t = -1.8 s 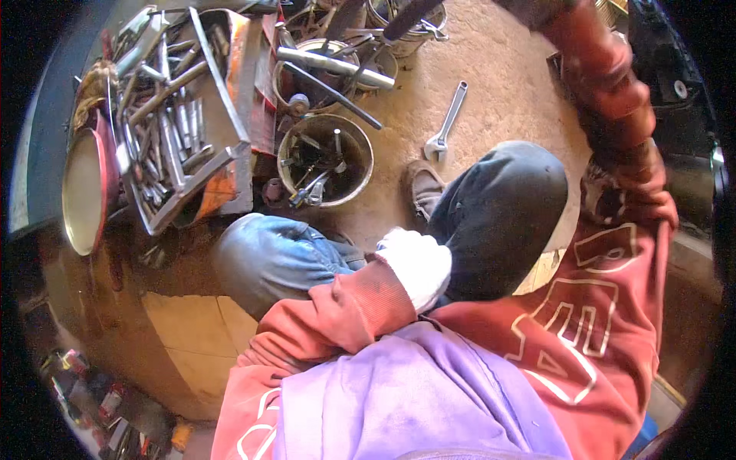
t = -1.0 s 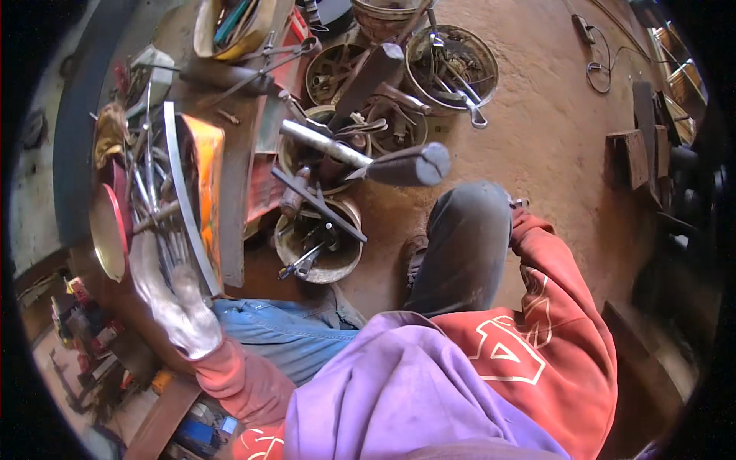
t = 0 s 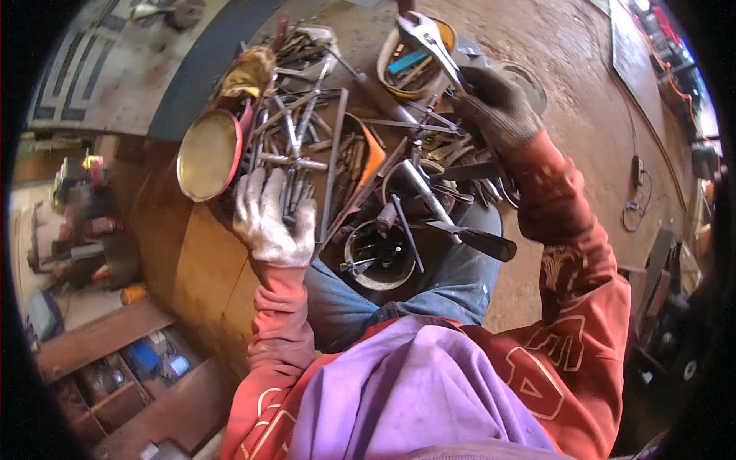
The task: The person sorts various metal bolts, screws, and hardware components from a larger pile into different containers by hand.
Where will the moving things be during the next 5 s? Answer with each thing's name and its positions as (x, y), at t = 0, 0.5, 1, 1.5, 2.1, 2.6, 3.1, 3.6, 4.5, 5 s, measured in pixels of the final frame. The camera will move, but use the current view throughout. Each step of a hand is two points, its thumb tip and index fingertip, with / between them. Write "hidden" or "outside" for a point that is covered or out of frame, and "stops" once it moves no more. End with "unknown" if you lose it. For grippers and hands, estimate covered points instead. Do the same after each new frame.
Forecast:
adjustable steel wrench: (438, 53) (352, 46) stops
metal divider caliper: (414, 122) (414, 122) (414, 122) (408, 123) (352, 60) (340, 54) stops
short metal bit: (375, 137) (375, 137) (375, 137) (375, 137) (375, 137) (402, 107) (434, 73) hidden hidden hidden
yellow oval plastic container: (414, 60) (414, 60) (414, 60) (414, 60) (414, 60) (414, 60) (414, 60) (414, 60) (424, 67) (442, 80)
left hand: (309, 201)/(278, 174) (304, 203)/(275, 177) (296, 202)/(276, 174) (294, 209)/(273, 182) (292, 210)/(270, 185) (295, 211)/(273, 190) (295, 212)/(273, 190) (293, 214)/(270, 192) stops
right hand: (455, 99)/(450, 80) (409, 63)/(404, 51) (511, 188)/(500, 146) (447, 146)/(444, 130) (407, 112)/(405, 86) (385, 156)/(384, 156) (448, 87)/(447, 78) (441, 37)/(432, 27) (467, 64)/(469, 67) (473, 89)/(474, 77)

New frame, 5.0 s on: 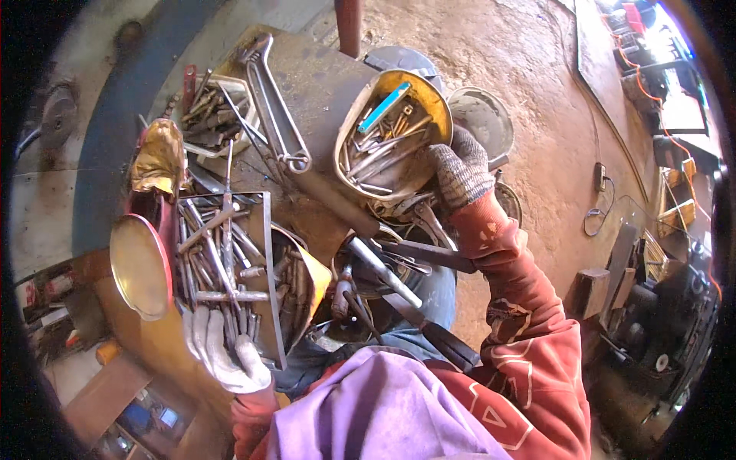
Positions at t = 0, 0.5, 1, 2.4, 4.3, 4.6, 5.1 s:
yellow oval plastic container: (392, 136) (445, 288) (408, 366) (326, 386) (335, 378) (336, 378) (347, 370)
small blue rectangular case: (384, 107) (384, 107) (384, 107) (246, 372) (315, 392) stops
left hand: (241, 338)/(215, 312) (229, 326)/(207, 313) (245, 396)/(226, 389) (270, 423)/(245, 388) (295, 401)/(283, 388) stops
right hand: (432, 149)/(433, 126) (485, 303)/(489, 256) (458, 374)/(468, 321) (359, 389)/(358, 347) (369, 384)/(370, 342) (368, 384)/(369, 340) (381, 372)/(379, 339)

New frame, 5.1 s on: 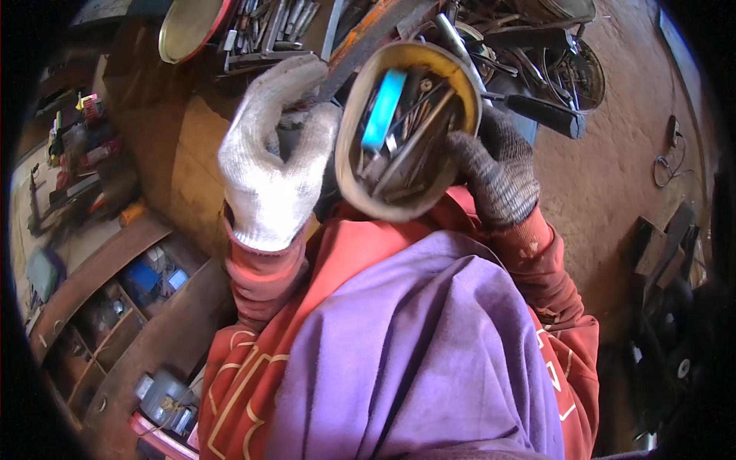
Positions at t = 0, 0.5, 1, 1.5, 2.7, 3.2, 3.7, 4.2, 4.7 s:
yellow oval plastic container: (407, 130) (402, 146) (411, 132) (404, 136) (417, 144) (415, 143) (415, 142) (408, 137) (415, 134)
small blue rectangular case: (384, 110) (384, 110) (384, 110) hidden (392, 175) (427, 175) (433, 170) (375, 122) (357, 113)
left hand: (326, 113)/(316, 76) (327, 114)/(318, 76) (368, 111)/(367, 82) (378, 127)/(374, 81) (384, 226)/(396, 191) (401, 212)/(394, 164) (367, 205)/(358, 146) (383, 132)/(372, 80) (363, 125)/(349, 80)
right hand: (454, 134)/(454, 106) (431, 184)/(443, 138) (451, 150)/(462, 97) (446, 162)/(464, 99) (456, 163)/(471, 105) (456, 163)/(469, 103) (455, 161)/(469, 105) (446, 167)/(475, 105) (453, 157)/(476, 107)

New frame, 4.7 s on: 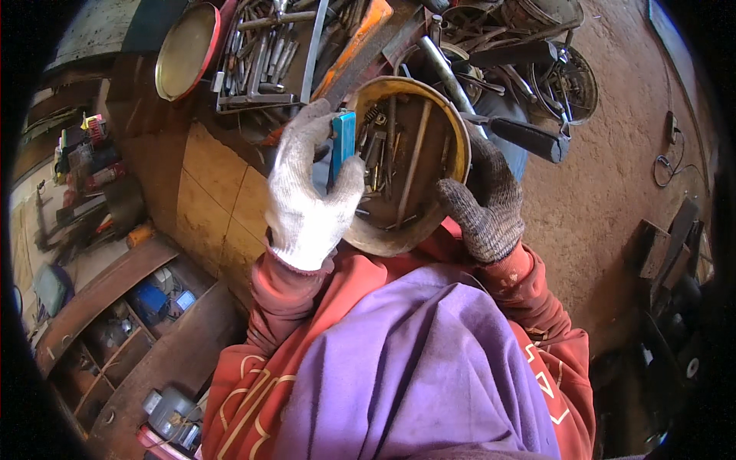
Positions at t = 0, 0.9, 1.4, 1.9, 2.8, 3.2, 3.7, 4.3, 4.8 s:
yellow oval plastic container: (400, 166) (396, 171) (390, 180) (385, 187) (385, 190) (387, 187) stops
small blue rectangular case: (343, 149) (402, 212) (399, 219) (395, 223) (396, 223) (396, 221) (396, 219) stops
thin small metal pin: hidden hidden hidden hidden hidden hidden hidden (342, 189) (311, 179)
left hand: (348, 161)/(332, 117) (354, 219)/(372, 192) (361, 189)/(356, 175) (369, 199)/(381, 157) (368, 210)/(376, 182) (345, 213)/(341, 197) (372, 207)/(363, 185) (328, 184)/(331, 174) (284, 176)/(295, 167)
right hand: (437, 187)/(461, 133) (436, 193)/(458, 129) (432, 202)/(456, 134) (422, 211)/(446, 139) (420, 209)/(443, 142) (426, 207)/(442, 141) unknown

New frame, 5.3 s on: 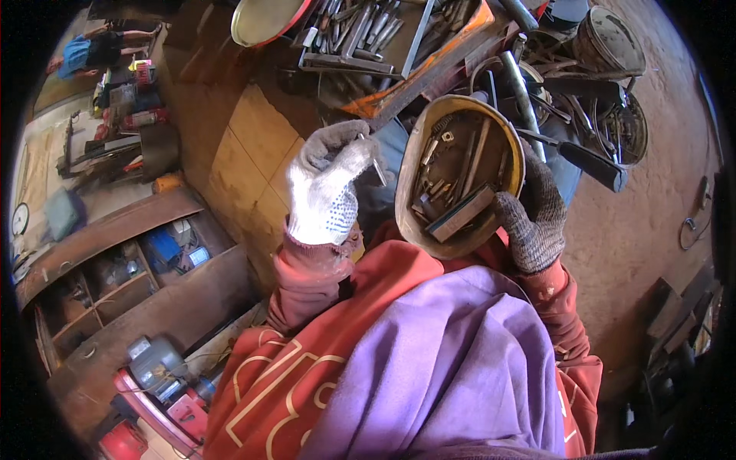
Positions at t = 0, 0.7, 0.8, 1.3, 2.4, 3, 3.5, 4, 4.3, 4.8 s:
yellow oval plastic container: (459, 176) (460, 175) (460, 175) (459, 175) (456, 175) (466, 169) (464, 165) stops
small blue rectangular case: (461, 213) (461, 211) (461, 211) (461, 211) (461, 213) (474, 209) (475, 203) stops
thin small metal pin: (374, 161) (376, 158) (375, 158) (373, 161) (363, 160) (196, 129) (156, 148) (128, 156) stops
left hand: (358, 147)/(363, 131) (365, 167)/(371, 130) (367, 171)/(371, 130) (371, 179)/(372, 135) (359, 181)/(358, 130) (206, 144)/(184, 117) (169, 155)/(149, 138) (136, 168)/(129, 149) (133, 170)/(126, 148) (141, 165)/(130, 139)
right hand: (495, 199)/(515, 148) (500, 196)/(517, 146) (500, 195)/(516, 147) (498, 195)/(515, 146) (496, 191)/(514, 143) (508, 186)/(511, 145) (505, 175)/(509, 135) stops

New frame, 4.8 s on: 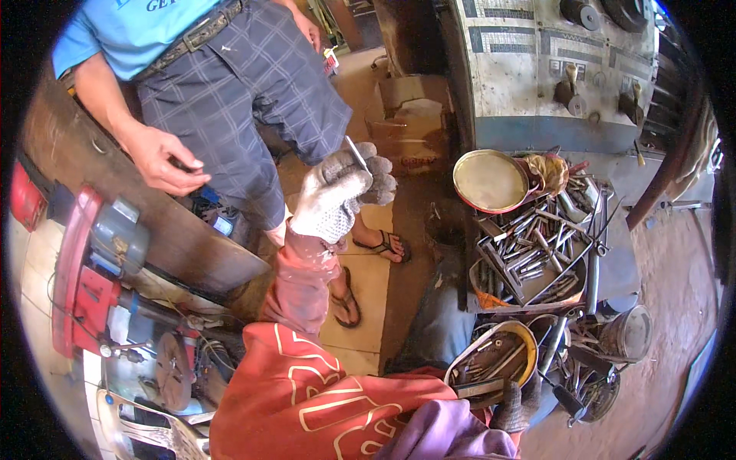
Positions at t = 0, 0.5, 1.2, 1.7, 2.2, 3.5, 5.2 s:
yellow oval plastic container: (491, 363) (495, 363) (489, 361) (488, 359) (494, 356) (480, 350) (471, 365)
small blue rectangular case: (478, 389) (481, 390) (473, 381) (471, 377) hidden (487, 338) (472, 360)
thin small metal pin: (358, 154) (341, 148) hidden hidden hidden hidden hidden
long steel rod: (501, 363) (501, 363) (501, 363) (501, 363) hidden hidden (478, 381)
left hand: (358, 176)/(369, 150) (351, 173)/(358, 157) (387, 213)/(401, 200) (459, 379)/(484, 344) (471, 365)/(502, 337) (470, 343)/(474, 325) (448, 356)/(453, 344)
right hand: (512, 384)/(529, 363) (511, 383)/(528, 364) (503, 382)/(523, 365) (497, 384)/(521, 364) (499, 378)/(520, 359) (483, 371)/(512, 352) (481, 386)/(507, 364)

